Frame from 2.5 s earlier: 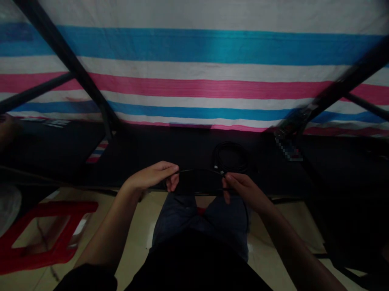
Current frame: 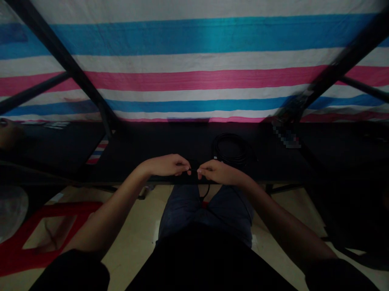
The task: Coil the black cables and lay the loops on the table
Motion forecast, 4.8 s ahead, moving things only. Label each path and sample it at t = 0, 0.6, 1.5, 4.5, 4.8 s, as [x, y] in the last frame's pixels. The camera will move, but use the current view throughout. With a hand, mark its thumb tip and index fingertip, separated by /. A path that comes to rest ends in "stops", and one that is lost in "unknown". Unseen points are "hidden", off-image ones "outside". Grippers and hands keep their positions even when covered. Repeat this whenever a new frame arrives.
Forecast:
black cable with silver plugs: [198, 176] [205, 165] [201, 156] [201, 132] [199, 119]
left hand: [190, 170]/[189, 177] [176, 171]/[178, 177] [172, 158]/[178, 162] [153, 142]/[151, 152] [159, 136]/[159, 142]
right hand: [199, 172]/[202, 181] [233, 162]/[243, 173] [222, 151]/[232, 166] [244, 137]/[251, 145] [235, 140]/[240, 147]

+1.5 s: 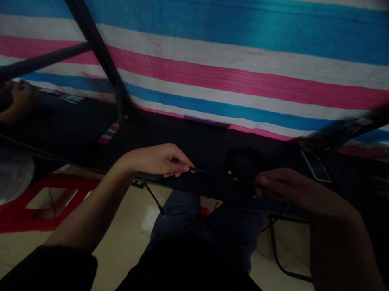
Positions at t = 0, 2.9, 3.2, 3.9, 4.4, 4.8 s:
black cable with silver plugs: [222, 177] [222, 142] [224, 126] [207, 145] [204, 145] [211, 143]
left hand: [188, 172]/[191, 175] [167, 143]/[162, 153] [174, 136]/[172, 142] [177, 147]/[176, 158] [185, 147]/[184, 163] [195, 150]/[195, 169]
right hand: [254, 182]/[258, 199] [270, 157]/[275, 168] [261, 161]/[264, 169] [202, 182]/[197, 195] [200, 173]/[202, 180] [207, 176]/[204, 166]

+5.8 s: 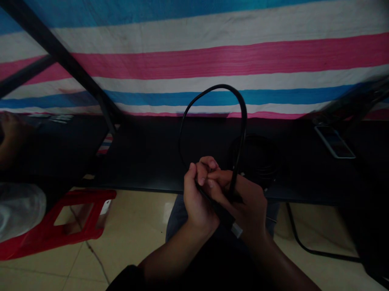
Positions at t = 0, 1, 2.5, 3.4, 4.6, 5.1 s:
left hand: [195, 161]/[202, 187] [195, 163]/[209, 187] [196, 162]/[208, 188] [197, 165]/[208, 191] [197, 165]/[210, 190] [197, 163]/[210, 187]
right hand: [211, 181]/[205, 184] [215, 183]/[212, 185] [216, 185]/[212, 185] [216, 187]/[216, 189] [217, 187]/[219, 192] [218, 186]/[221, 189]

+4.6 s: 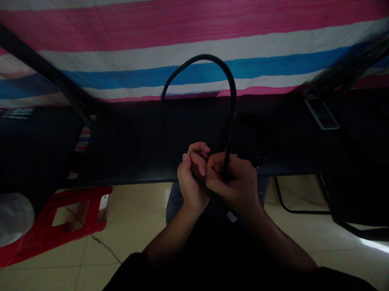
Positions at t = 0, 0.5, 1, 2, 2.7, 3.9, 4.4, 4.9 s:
black cable with silver plugs: [199, 123] [200, 124] [208, 131] [191, 128] [211, 163] [215, 160] [207, 145] [204, 149]
left hand: [185, 152]/[201, 177] [185, 150]/[201, 174] [186, 139]/[188, 162] [169, 136]/[191, 150] [242, 174]/[239, 155] [221, 154]/[210, 164] [173, 115]/[176, 143] [173, 136]/[182, 150]
right hand: [208, 173]/[211, 178] [210, 171]/[213, 175] [214, 166]/[207, 161] [197, 164]/[196, 158] unknown

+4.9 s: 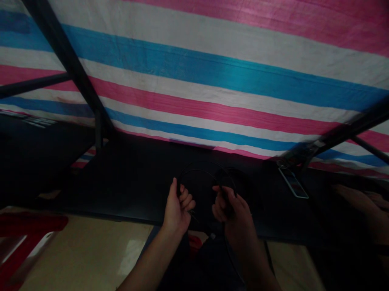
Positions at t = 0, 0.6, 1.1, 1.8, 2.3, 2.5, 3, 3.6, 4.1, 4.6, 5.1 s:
black cable with silver plugs: [201, 194] [186, 178] [198, 178] [210, 182] [216, 201] [211, 188] [211, 191] [210, 199] [203, 191] [218, 209] [216, 168]
left hand: [176, 177]/[181, 191] [156, 166]/[162, 181] [169, 177]/[182, 194] [190, 189]/[193, 191] [218, 170]/[216, 165] [198, 151]/[195, 161] [207, 178]/[204, 162] [218, 183]/[220, 182] [199, 164]/[194, 164] [218, 188]/[212, 196] [193, 142]/[191, 162]
right hand: [226, 191]/[213, 192] [217, 228]/[211, 235] [230, 214]/[216, 198] [230, 173]/[226, 165] [234, 150]/[218, 165] [230, 181]/[224, 175] [226, 165]/[223, 165] [219, 162]/[201, 170] [222, 186]/[213, 183] [215, 186]/[216, 193] [229, 208]/[218, 206]

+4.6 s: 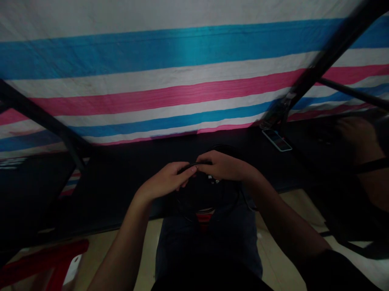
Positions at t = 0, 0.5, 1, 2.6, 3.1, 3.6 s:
black cable with silver plugs: [204, 188] [191, 152] [197, 159] [226, 167] [226, 166] [224, 163]
left hand: [196, 169]/[195, 178] [159, 134]/[162, 154] [165, 155]/[169, 175] [209, 159]/[209, 157] [217, 152]/[213, 146] [216, 149]/[211, 144]
right hand: [194, 168]/[197, 174] [211, 184]/[204, 185] [229, 170]/[211, 173] [245, 165]/[242, 162] [192, 199]/[180, 208] unknown

